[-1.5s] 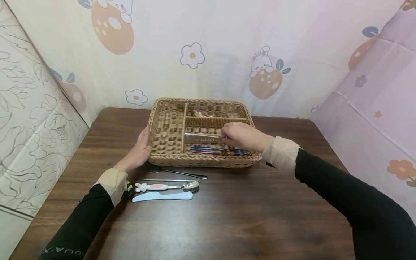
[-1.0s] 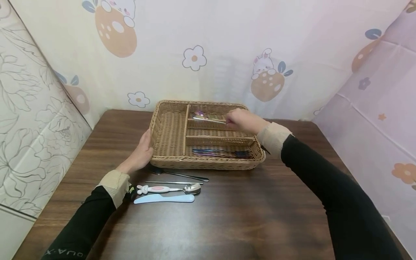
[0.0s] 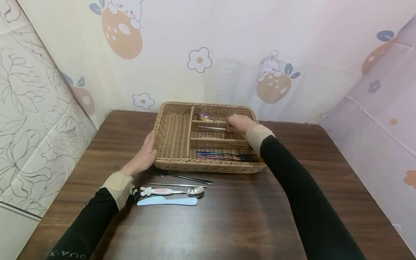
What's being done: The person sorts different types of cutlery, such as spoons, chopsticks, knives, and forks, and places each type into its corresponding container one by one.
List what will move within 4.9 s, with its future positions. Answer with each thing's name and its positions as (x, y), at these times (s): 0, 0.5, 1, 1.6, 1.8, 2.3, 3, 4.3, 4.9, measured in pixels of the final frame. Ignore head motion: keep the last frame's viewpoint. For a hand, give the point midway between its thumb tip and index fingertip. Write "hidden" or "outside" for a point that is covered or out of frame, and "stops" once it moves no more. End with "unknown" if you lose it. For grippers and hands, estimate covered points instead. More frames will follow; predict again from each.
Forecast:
right hand: (236, 130) (236, 132) (235, 135) (237, 131) (230, 135) (210, 153) (188, 192) (182, 203) (181, 201)

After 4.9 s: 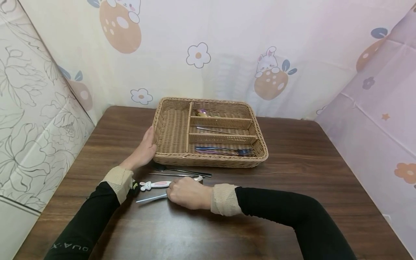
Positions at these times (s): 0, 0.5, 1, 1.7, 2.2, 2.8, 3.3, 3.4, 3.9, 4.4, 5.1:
light blue knife: (166, 196) (177, 183) (187, 150) (183, 116) (178, 109) (176, 126) (174, 132) (174, 133) (172, 139) (172, 135) (173, 134)
right hand: (181, 195) (190, 185) (198, 155) (191, 122) (182, 114) (181, 126) (179, 132) (179, 133) (179, 137) (182, 135) (171, 148)

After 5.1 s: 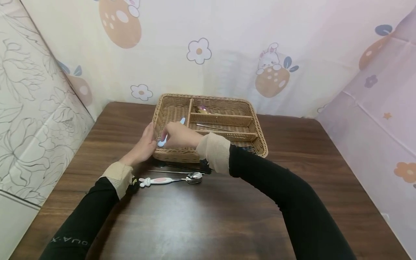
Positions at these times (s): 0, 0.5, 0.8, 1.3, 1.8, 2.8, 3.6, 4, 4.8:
bunny-handled spoon: (171, 180) (171, 180) (171, 180) (171, 180) (171, 180) (186, 172) (219, 138) (228, 122) (227, 111)
right hand: (170, 145) (175, 166) (179, 174) (182, 182) (181, 181) (199, 173) (228, 143) (237, 127) unknown

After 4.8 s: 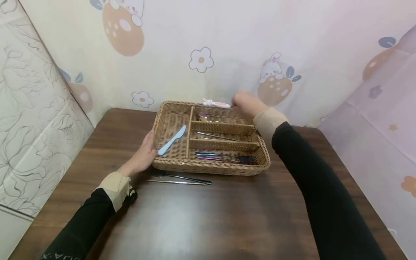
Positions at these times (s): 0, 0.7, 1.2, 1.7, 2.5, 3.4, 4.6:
bunny-handled spoon: (230, 120) (229, 113) (226, 118) (223, 121) (219, 122) stops

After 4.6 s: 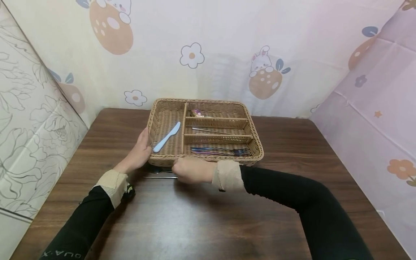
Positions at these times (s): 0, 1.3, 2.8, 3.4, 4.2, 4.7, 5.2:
silver metal chopstick: (172, 178) (172, 179) (218, 165) (229, 144) (223, 125) (219, 124) (219, 125)
right hand: (185, 178) (183, 180) (230, 166) (240, 146) (232, 126) (230, 124) (229, 126)

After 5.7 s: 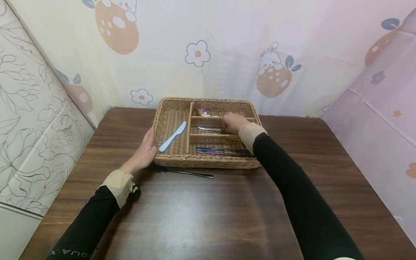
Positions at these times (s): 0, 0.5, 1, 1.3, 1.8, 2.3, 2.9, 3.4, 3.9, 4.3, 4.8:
right hand: (234, 128) (235, 128) (232, 130) (227, 121) (203, 137) (190, 159) (188, 174) (190, 178) stops

